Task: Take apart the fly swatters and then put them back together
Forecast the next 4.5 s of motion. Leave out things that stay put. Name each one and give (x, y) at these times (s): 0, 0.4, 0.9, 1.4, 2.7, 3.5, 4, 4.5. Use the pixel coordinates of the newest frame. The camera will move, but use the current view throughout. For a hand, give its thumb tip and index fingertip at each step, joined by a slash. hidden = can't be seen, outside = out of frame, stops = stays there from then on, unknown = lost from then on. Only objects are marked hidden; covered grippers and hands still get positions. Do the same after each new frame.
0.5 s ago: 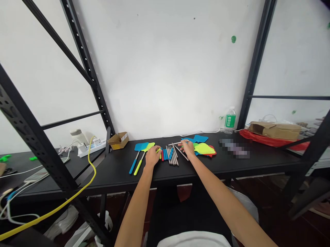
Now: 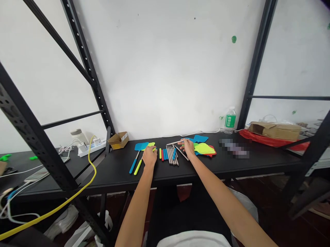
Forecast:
yellow swatter handle grip: (154, 150) (157, 149) (159, 148) (160, 149) (161, 151) (161, 150) (152, 146) (157, 150)
metal swatter rod: (175, 143) (174, 142) (172, 143) (173, 144) (170, 146) (170, 143) (154, 140) (160, 145)
left hand: (156, 150)/(156, 148) (159, 149)/(159, 147) (162, 149)/(162, 146) (162, 149)/(163, 146) (168, 151)/(165, 149) (165, 147)/(165, 148) (151, 149)/(151, 143) (158, 152)/(159, 154)

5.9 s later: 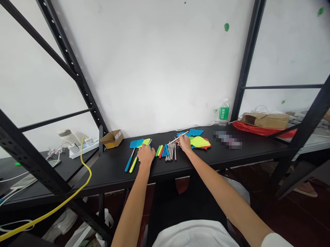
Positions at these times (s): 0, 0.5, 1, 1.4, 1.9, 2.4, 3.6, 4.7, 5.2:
metal swatter rod: (151, 142) (161, 143) stops
metal swatter rod: (178, 138) (178, 138) (176, 137) (176, 137) (176, 136) (173, 137) (171, 138) stops
left hand: (152, 148)/(151, 149) (155, 148)/(155, 148) (157, 145)/(156, 144) (156, 145)/(155, 143) (156, 145)/(156, 143) (157, 145)/(158, 143) (159, 144)/(160, 142) (157, 142)/(158, 141) (158, 143)/(160, 143)

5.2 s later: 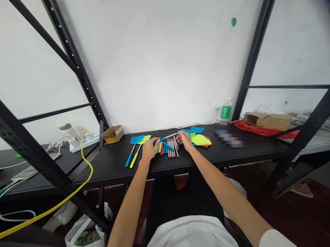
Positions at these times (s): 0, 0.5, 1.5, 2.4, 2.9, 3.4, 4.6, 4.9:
metal swatter rod: (171, 135) (172, 135) (157, 138) stops
blue swatter handle grip: (162, 139) (164, 139) (156, 143) (155, 143) (155, 143) hidden (152, 144) (152, 143)
blue swatter handle grip: (168, 146) (168, 146) (168, 146) (170, 135) (173, 133) (179, 136) hidden hidden
left hand: (159, 140)/(160, 140) (163, 141)/(163, 142) (154, 145)/(155, 146) (168, 147)/(166, 150) (176, 157)/(172, 153) (168, 144)/(166, 146) (156, 144)/(152, 145) (153, 142)/(153, 143)
right hand: (178, 132)/(178, 135) (175, 132)/(175, 132) (172, 138)/(172, 141) (172, 136)/(175, 142) (174, 135)/(175, 140) (176, 135)/(178, 140) (177, 138)/(177, 139) (177, 138)/(180, 138)

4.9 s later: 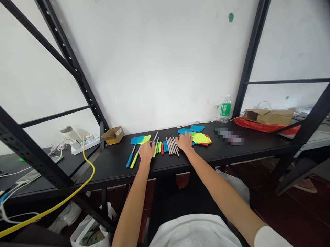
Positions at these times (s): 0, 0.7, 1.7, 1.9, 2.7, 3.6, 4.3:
metal swatter rod: (156, 137) (157, 136) (157, 135) (158, 135) (160, 133) (163, 137) (162, 135)
blue mesh swatter head: (185, 131) (181, 134) (174, 138) (172, 137) (178, 129) stops
left hand: (154, 142)/(153, 143) (154, 142)/(154, 143) (154, 142)/(154, 143) (154, 142)/(154, 143) (155, 139)/(154, 139) stops
right hand: (177, 137)/(180, 137) (178, 138)/(181, 135) (170, 142)/(177, 135) (172, 141)/(177, 136) (180, 130)/(178, 133) stops

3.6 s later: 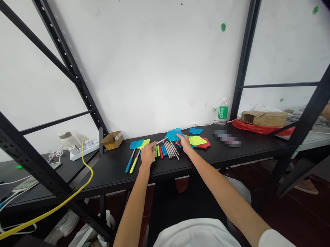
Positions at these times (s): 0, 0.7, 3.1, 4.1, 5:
metal swatter rod: (162, 141) (161, 139) (162, 142) (128, 153) (128, 154)
blue swatter handle grip: (155, 145) (154, 144) (154, 145) hidden (121, 166)
blue mesh swatter head: (175, 134) (175, 134) (175, 135) (133, 145) (132, 145)
left hand: (155, 146)/(157, 142) (153, 146)/(155, 142) (155, 145)/(156, 144) (127, 158)/(128, 159) (156, 152)/(156, 150)
right hand: (176, 134)/(178, 137) (178, 134)/(179, 136) (178, 132)/(182, 138) (176, 134)/(174, 139) (177, 144)/(175, 141)

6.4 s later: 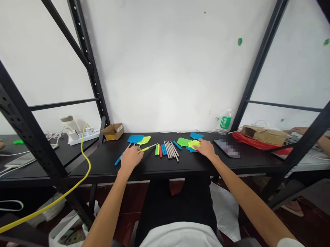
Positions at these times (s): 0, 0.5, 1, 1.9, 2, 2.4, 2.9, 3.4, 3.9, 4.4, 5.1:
yellow swatter handle grip: (144, 150) (133, 144) (135, 139) (143, 137) (144, 136) (145, 136) (144, 136) (144, 136) (143, 135) (147, 136) (146, 138)
metal swatter rod: (153, 145) (149, 146) (153, 151) (175, 137) (176, 137) (178, 136) (178, 133) (179, 136) (179, 133) (182, 132) (183, 135)
yellow mesh swatter head: (194, 144) (195, 144) (198, 142) (206, 136) (208, 136) (209, 135) (210, 134) (212, 133) (210, 133) (211, 134) (220, 132)
left hand: (140, 153)/(141, 153) (134, 145)/(134, 143) (137, 138)/(136, 139) (143, 137)/(142, 135) (144, 137)/(142, 135) (144, 137)/(143, 135) (144, 137)/(142, 135) (144, 137)/(143, 134) (143, 137)/(142, 134) (146, 138)/(146, 135) (146, 137)/(147, 138)
right hand: (194, 146)/(198, 141) (192, 146)/(199, 141) (198, 143)/(203, 137) (205, 138)/(204, 133) (207, 138)/(207, 134) (207, 138)/(205, 133) (208, 136)/(207, 133) (210, 135)/(209, 131) (208, 136)/(207, 132) (210, 135)/(205, 133) (215, 136)/(217, 130)

